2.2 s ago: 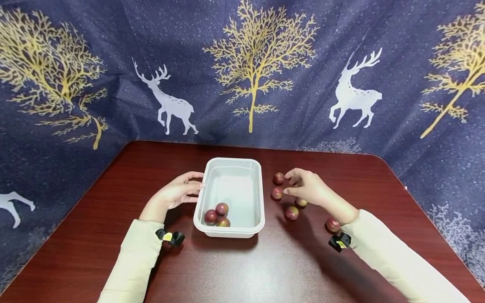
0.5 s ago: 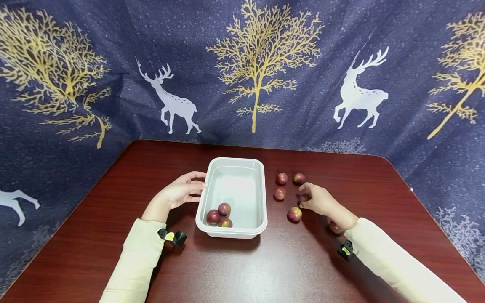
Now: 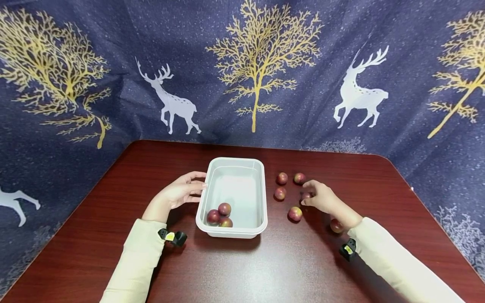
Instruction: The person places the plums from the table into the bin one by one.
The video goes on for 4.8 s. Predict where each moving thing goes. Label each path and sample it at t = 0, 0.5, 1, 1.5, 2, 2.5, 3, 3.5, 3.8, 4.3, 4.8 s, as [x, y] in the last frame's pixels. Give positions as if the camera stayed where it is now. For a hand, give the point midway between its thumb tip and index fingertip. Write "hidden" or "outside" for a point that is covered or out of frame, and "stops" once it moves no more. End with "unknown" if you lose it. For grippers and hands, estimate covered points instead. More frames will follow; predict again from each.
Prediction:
red-yellow plum: [306, 198] [307, 195] [308, 192] [301, 184] [290, 176] [280, 170] [263, 169] [247, 176] [240, 179] [234, 181] [229, 187]
right hand: [302, 195] [302, 190] [306, 185] [300, 177] [289, 170] [279, 163] [261, 163] [244, 171] [236, 174] [230, 177] [225, 183]

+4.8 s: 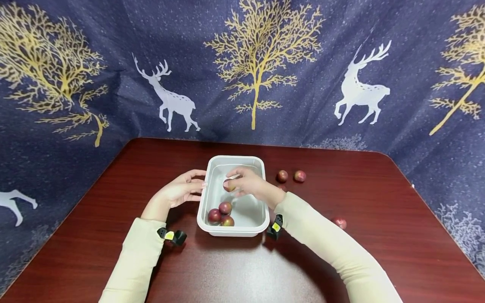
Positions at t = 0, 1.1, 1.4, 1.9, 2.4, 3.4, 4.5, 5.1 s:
red-yellow plum: [229, 185] [222, 178] stops
right hand: [224, 181] [223, 186] [223, 183] [233, 177] [252, 181] [279, 203] [289, 213] [289, 209]

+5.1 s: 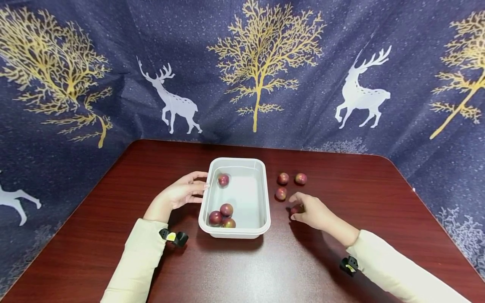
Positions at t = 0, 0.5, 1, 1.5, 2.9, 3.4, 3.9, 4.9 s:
red-yellow plum: [296, 210] [296, 208] [297, 200] [292, 194] [257, 178] [245, 183] [238, 191] [236, 197]
right hand: [290, 211] [291, 206] [292, 197] [287, 190] [253, 174] [240, 182] [231, 190] [230, 194]

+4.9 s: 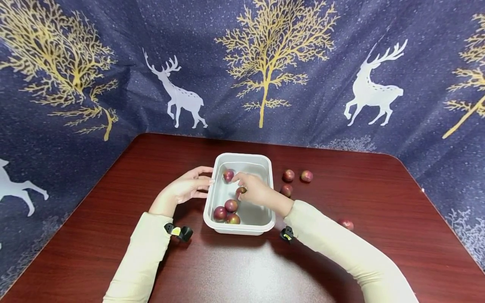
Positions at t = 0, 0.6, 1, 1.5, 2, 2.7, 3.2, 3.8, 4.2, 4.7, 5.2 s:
red-yellow plum: [346, 226] [346, 226] [346, 226] [346, 226] [346, 226] [346, 226] [346, 226] [346, 226] [349, 227] [343, 225] [335, 219]
right hand: [235, 190] [236, 184] [243, 178] [265, 176] [286, 189] [308, 203] [326, 206] [337, 214] [338, 223] [333, 218] [326, 208]

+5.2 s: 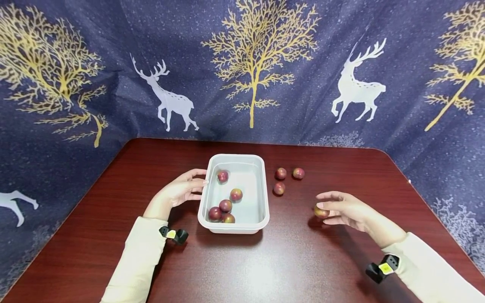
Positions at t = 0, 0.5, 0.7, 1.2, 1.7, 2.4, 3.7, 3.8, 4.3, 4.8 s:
red-yellow plum: [321, 211] [318, 198] [313, 193] [301, 185] [286, 179] [259, 184] [239, 205] [239, 205] [245, 219] [245, 219]
right hand: [316, 203] [315, 190] [310, 185] [297, 178] [282, 173] [254, 177] [231, 203] [230, 204] [231, 201] [234, 190]

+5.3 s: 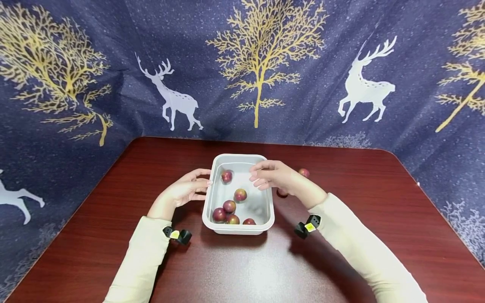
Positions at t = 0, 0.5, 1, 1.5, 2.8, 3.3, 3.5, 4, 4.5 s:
red-yellow plum: [303, 173] hidden hidden hidden [302, 173] [300, 173] [298, 174] [294, 173] [288, 167]
right hand: [252, 173] [269, 167] [284, 168] [295, 169] [300, 171] [298, 170] [296, 170] [295, 166] [289, 160]

